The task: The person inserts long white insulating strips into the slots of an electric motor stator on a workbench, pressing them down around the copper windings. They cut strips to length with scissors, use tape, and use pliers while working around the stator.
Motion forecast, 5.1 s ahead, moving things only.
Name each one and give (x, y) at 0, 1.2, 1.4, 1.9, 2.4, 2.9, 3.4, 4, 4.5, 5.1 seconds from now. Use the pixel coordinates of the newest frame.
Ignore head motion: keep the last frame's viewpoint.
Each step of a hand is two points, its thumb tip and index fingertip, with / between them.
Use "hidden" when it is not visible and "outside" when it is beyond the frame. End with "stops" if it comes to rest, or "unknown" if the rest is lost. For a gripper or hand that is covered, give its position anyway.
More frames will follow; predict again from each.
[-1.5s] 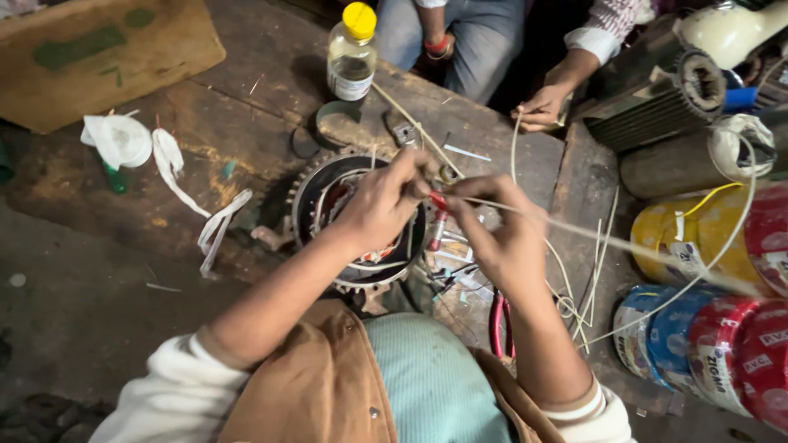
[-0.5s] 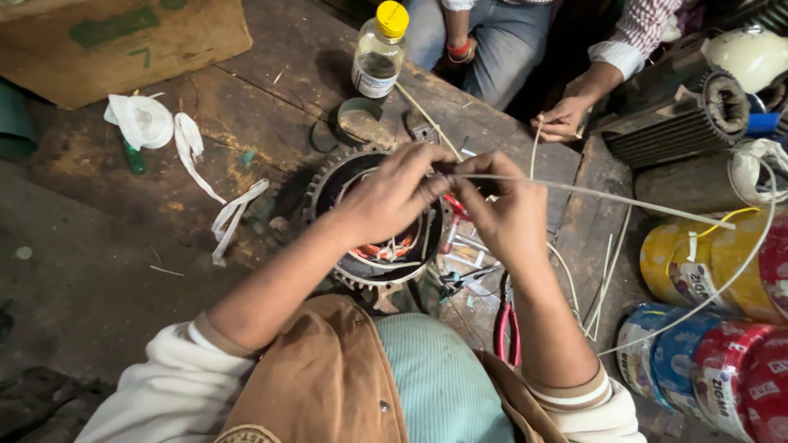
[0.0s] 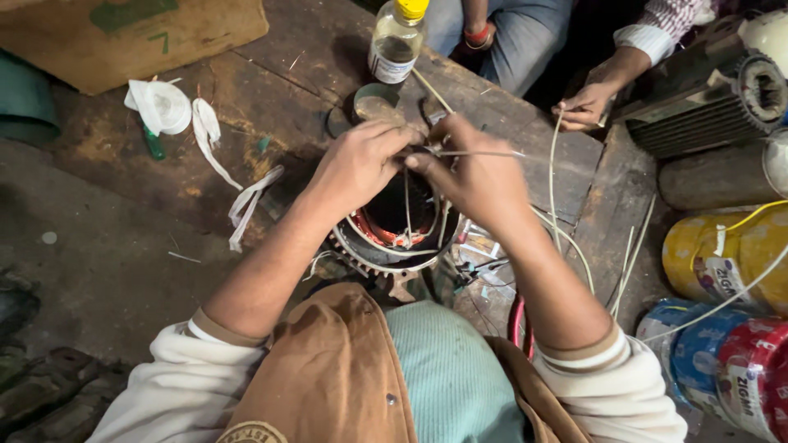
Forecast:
white insulating sleeve: (458, 153) hidden hidden (462, 204) stops
white insulating sleeve: (635, 252) (635, 252) (635, 252) (635, 252) (635, 252) (635, 252) (635, 252) (635, 252) (635, 252) (610, 293)
left hand: (397, 160)/(408, 139) (446, 202)/(440, 185) (441, 279)/(460, 265) (404, 199)/(427, 179) (404, 180)/(444, 192) (427, 174)/(433, 157) (390, 204)/(397, 187) (410, 265)/(410, 251) (402, 270)/(389, 233) (364, 355)/(362, 343)
right hand: (415, 158)/(443, 139) (562, 99)/(541, 93) (601, 108)/(584, 92) (537, 284)/(528, 276) (490, 303)/(488, 288) (465, 322)/(465, 299) (544, 337)/(564, 320) (509, 338)/(517, 328) (607, 367)/(617, 354) (582, 265)/(590, 255)

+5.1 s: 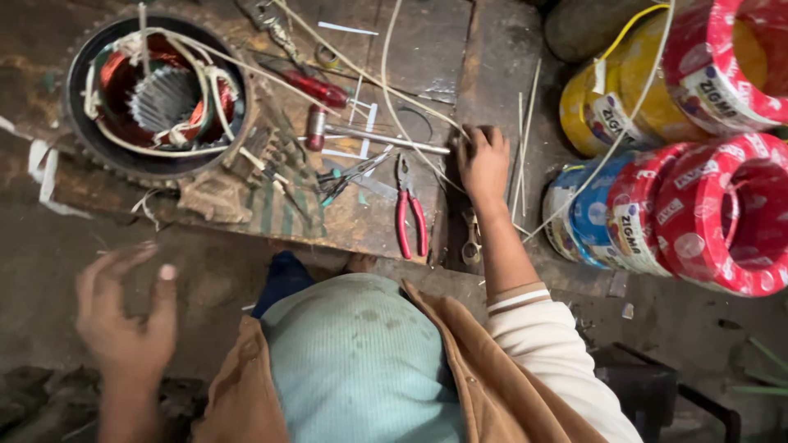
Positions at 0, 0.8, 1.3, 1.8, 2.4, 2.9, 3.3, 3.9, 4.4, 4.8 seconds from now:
white insulating sleeve: (453, 160) (371, 186) (390, 213) (350, 203) (350, 208) (349, 109) (361, 116) (344, 196) (342, 211) (331, 219)
left hand: (164, 275)/(152, 261) (394, 202)/(396, 186) (253, 187)/(289, 183) (281, 237)/(311, 223) (228, 220)/(225, 208) (61, 77)/(51, 55) (83, 64)/(70, 34) (148, 151)/(160, 129) (179, 201)/(204, 153) (245, 216)/(260, 191)
right hand: (459, 140)/(466, 127) (401, 230)/(401, 220) (535, 250)/(545, 242) (426, 246)/(428, 208) (360, 232)/(355, 213) (298, 135)/(282, 110) (267, 117)/(258, 101) (263, 183)/(247, 159) (299, 209)/(293, 189) (310, 226)/(306, 202)

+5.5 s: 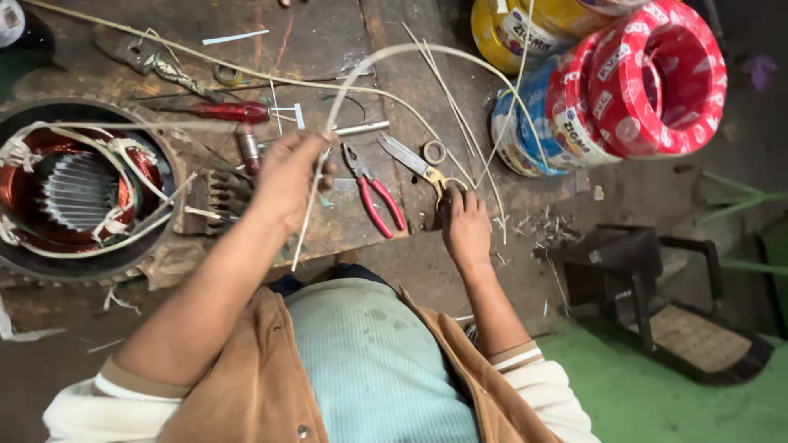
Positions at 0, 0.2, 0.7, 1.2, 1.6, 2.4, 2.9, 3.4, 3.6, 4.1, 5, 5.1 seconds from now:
brass-handled scissors: (431, 175) (432, 188) (386, 201) (397, 165) (388, 159) stops
white insulating sleeve: (369, 62) (399, 114) (368, 133) (424, 140) (493, 147) (535, 172) (517, 205) (539, 199) (537, 202) (503, 251) (542, 362) (549, 370)
left hand: (325, 140)/(330, 142) (352, 160)/(354, 163) (345, 169)/(336, 169) (416, 221)/(416, 203) (283, 172)/(226, 148) (379, 259)/(375, 242) (380, 266)/(378, 246) (372, 272)/(376, 252) (374, 272)/(374, 253) (368, 281)/(357, 258) (319, 330)/(325, 297) (316, 335)/(322, 302)
right hand: (446, 207)/(452, 190) (439, 214)/(447, 206) (389, 225)/(405, 223) (419, 189)/(410, 183) (476, 182)/(463, 191) (455, 208)/(459, 185) (437, 223)/(443, 200) (452, 225)/(458, 201) (447, 229)/(454, 203) (412, 249)/(422, 228) (414, 300)/(442, 280) (412, 299)/(440, 287)

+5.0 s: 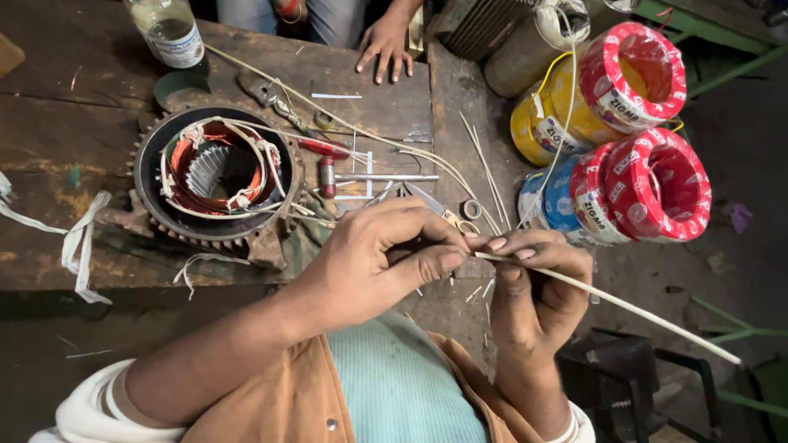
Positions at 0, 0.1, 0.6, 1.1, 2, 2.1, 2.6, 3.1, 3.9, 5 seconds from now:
white insulating sleeve: (606, 297) (614, 300) (575, 294) (491, 238) (443, 221) (444, 218) (438, 204) (453, 217) (448, 232) hidden
left hand: (459, 260)/(457, 247) (458, 262)/(456, 248) (439, 272)/(434, 225) (355, 233)/(354, 209) (311, 231)/(316, 212) (312, 232)/(315, 214) (304, 231)/(319, 218) (309, 231)/(317, 215) (306, 233)/(316, 218) (249, 234)/(231, 194)
right hand: (510, 264)/(528, 256) (508, 264)/(525, 261) (466, 269)/(481, 266) (396, 226)/(395, 214) (372, 216)/(375, 228) (370, 212)/(377, 227) (365, 219)/(362, 219) (363, 223)/(368, 236) (354, 235)/(361, 223) (527, 259)/(523, 255)

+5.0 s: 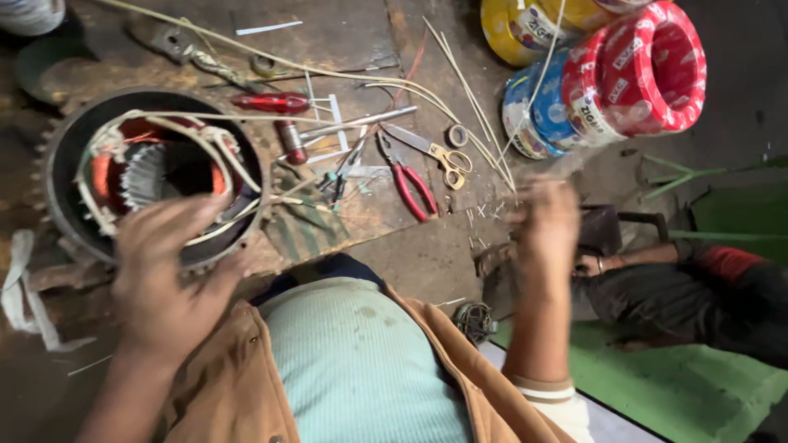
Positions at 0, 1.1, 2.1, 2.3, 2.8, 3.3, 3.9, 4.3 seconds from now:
white insulating sleeve: (475, 105) (475, 105) (475, 105) (463, 82) (607, 53) (628, 125) (564, 183) (599, 193)
left hand: (241, 251)/(203, 214) (312, 308)/(301, 299) (367, 266)/(349, 250) (363, 273)/(347, 257) (363, 287)/(346, 272) (405, 264)/(382, 235) (378, 277)/(375, 270) (370, 309)/(371, 287)
right hand: (541, 186)/(534, 181) (439, 86)/(442, 80) (500, 141)/(503, 132) (495, 141)/(498, 138) (542, 96)/(536, 88) (602, 126)/(603, 118) (598, 155)/(587, 136) (592, 168)/(576, 160)

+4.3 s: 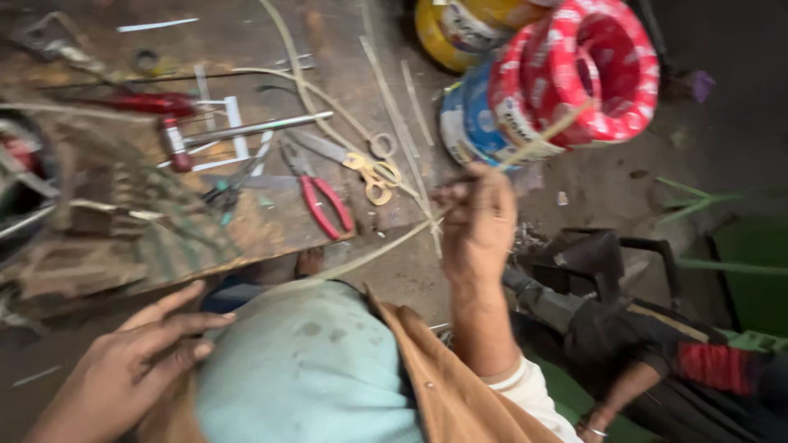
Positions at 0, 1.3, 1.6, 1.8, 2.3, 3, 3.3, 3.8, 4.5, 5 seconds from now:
brass-handled scissors: (355, 161) (355, 161) (355, 161) (355, 161) (355, 161) (355, 161) (358, 180) (371, 191) (325, 158) (335, 196)
white insulating sleeve: (449, 209) (15, 293) (22, 278) (30, 258) (73, 257) (197, 111) (396, 103) (363, 84) (324, 56) (453, 90)
left hand: (214, 344)/(227, 317) outside outside outside (125, 290)/(147, 253) (188, 137)/(181, 127) (333, 163)/(331, 162) (323, 151)/(319, 154) (380, 226)/(383, 204) (132, 149)/(65, 109)
right hand: (489, 180)/(473, 170) (29, 264)/outside (51, 259)/(10, 238) (122, 240)/(91, 221) (184, 263)/(182, 248) (387, 200)/(387, 179) (370, 204)/(379, 199) (374, 216)/(386, 204) (393, 195)/(378, 185) (418, 160)/(408, 160)

